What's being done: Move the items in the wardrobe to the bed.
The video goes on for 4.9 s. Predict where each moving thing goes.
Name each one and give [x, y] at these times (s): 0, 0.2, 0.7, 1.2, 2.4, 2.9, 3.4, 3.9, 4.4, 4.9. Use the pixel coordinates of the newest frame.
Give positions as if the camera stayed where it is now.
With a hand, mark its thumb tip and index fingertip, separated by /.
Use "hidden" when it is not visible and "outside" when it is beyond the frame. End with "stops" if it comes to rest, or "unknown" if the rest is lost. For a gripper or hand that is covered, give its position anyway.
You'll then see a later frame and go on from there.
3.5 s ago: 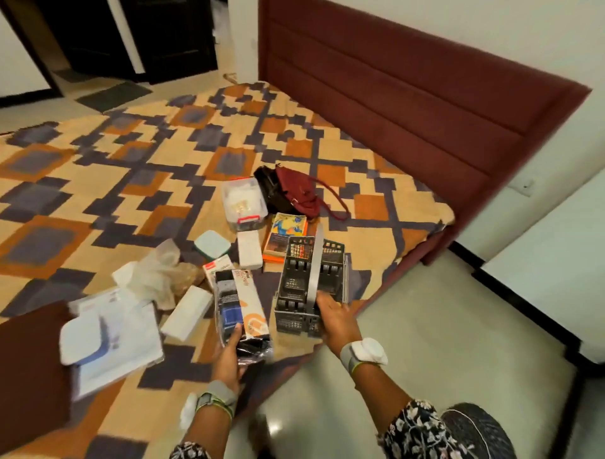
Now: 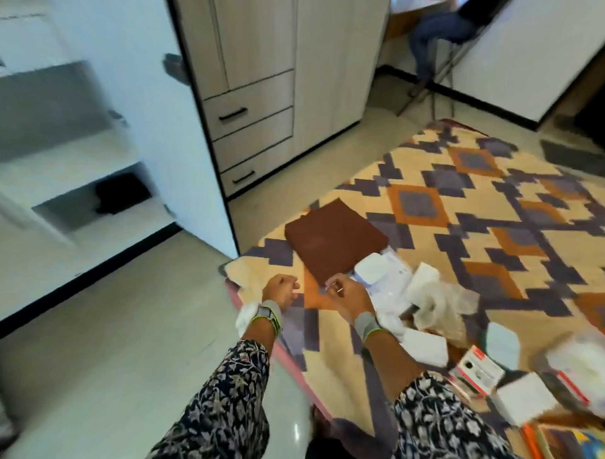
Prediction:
folded black striped apron: [122, 193] [122, 193] [122, 193] [122, 193] [122, 193] [122, 193] [89, 207] [96, 221] [99, 226] [96, 227]
left hand: [289, 279]/[293, 281] [206, 267]/[210, 266] [91, 252]/[98, 253] [22, 220]/[26, 218] [75, 236]/[77, 239] [93, 244]/[86, 243] [94, 242]/[84, 241] [90, 238]/[79, 243] [90, 243]/[82, 247] [86, 237]/[78, 245]
right hand: [328, 293]/[326, 291] [245, 263]/[242, 262] [128, 228]/[123, 229] [64, 201]/[62, 201] [92, 227]/[92, 226] [97, 229]/[95, 224] [92, 227]/[92, 217] [86, 233]/[91, 233] [117, 226]/[130, 222] [108, 224]/[119, 226]

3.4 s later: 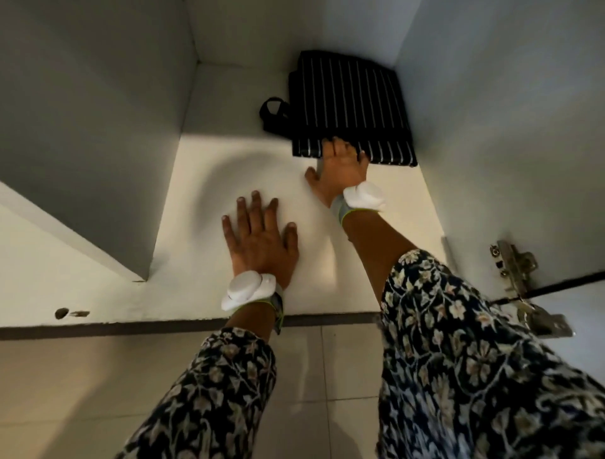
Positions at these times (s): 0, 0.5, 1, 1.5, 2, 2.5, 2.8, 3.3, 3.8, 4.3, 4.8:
folded black striped apron: [350, 108] [344, 170] [345, 194] [345, 203] [372, 266] hidden hidden hidden hidden hidden hidden
left hand: [289, 225]/[270, 197] [291, 214]/[254, 195] [280, 224]/[252, 213] [287, 207]/[249, 208] [276, 293]/[254, 271] unknown
right hand: [312, 168]/[328, 140] [294, 184]/[303, 191] [382, 224]/[412, 227] [380, 209]/[390, 231] [410, 307]/[416, 320] unknown

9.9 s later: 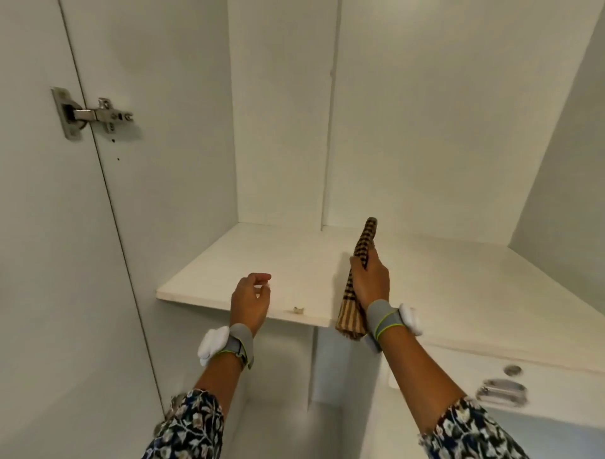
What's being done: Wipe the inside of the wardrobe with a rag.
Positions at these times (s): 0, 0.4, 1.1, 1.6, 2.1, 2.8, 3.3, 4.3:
brown checkered rag: [356, 281] [287, 262] [277, 236] [272, 261] [228, 282] [414, 278] [361, 246] [383, 280]
left hand: [264, 287]/[270, 278] [220, 265]/[219, 262] [217, 248]/[217, 247] [199, 244]/[201, 241] [187, 260]/[189, 258] [281, 267]/[275, 258] [330, 253]/[321, 244] [328, 262]/[324, 253]
right hand: [356, 256]/[365, 243] [257, 255]/[266, 253] [250, 235]/[254, 229] [247, 258]/[245, 250] [201, 282]/[200, 270] [385, 268]/[398, 260] [348, 243]/[347, 235] [361, 277]/[362, 264]

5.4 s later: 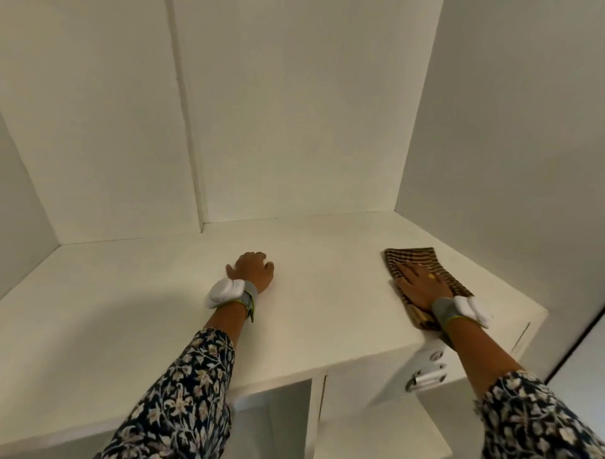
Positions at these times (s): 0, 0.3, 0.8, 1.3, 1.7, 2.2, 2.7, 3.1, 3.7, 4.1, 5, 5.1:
brown checkered rag: [424, 284] [447, 259] [394, 225] [440, 225] [508, 63] [426, 214] [593, 59] [508, 249] [600, 146] [533, 68] [416, 40] [402, 19]
left hand: [270, 262]/[264, 256] [309, 245]/[303, 239] [332, 232]/[325, 224] [387, 233]/[380, 226] [391, 231]/[383, 222] [392, 231]/[385, 223] [393, 237]/[391, 229] [393, 244]/[388, 235] [392, 244]/[387, 234] [359, 189]/[356, 168] [277, 118]/[274, 70] [258, 115]/[272, 72]
right hand: [397, 277]/[398, 262] [415, 252]/[420, 242] [374, 220]/[373, 213] [431, 241]/[431, 225] [479, 76]/[496, 50] [426, 230]/[429, 232] [546, 85]/[559, 56] [508, 262]/[500, 253] [548, 161]/[576, 115] [496, 87]/[522, 40] [397, 32]/[410, 13] outside

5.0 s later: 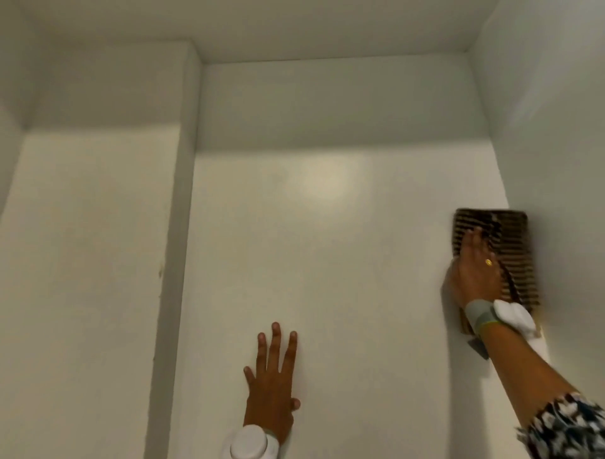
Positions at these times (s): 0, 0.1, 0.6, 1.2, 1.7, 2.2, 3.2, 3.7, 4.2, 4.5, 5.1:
brown checkered rag: [496, 267] [463, 248] [301, 294] [401, 320] [213, 330] outside outside outside outside [146, 356] [78, 216]
left hand: [301, 391]/[289, 330] [272, 387]/[286, 334] [263, 414]/[276, 367] [157, 408]/[160, 353] [154, 426]/[144, 369] outside/[202, 457] outside/[137, 448] outside/[117, 456] outside/[84, 412] [44, 393]/[23, 332] [14, 400]/outside
right hand: [461, 261]/[471, 238] [423, 234]/[431, 212] [286, 320]/[263, 298] [365, 317]/[376, 286] [191, 344]/[190, 307] outside outside outside outside/[171, 455] [136, 334]/[176, 305] [36, 244]/[50, 213]

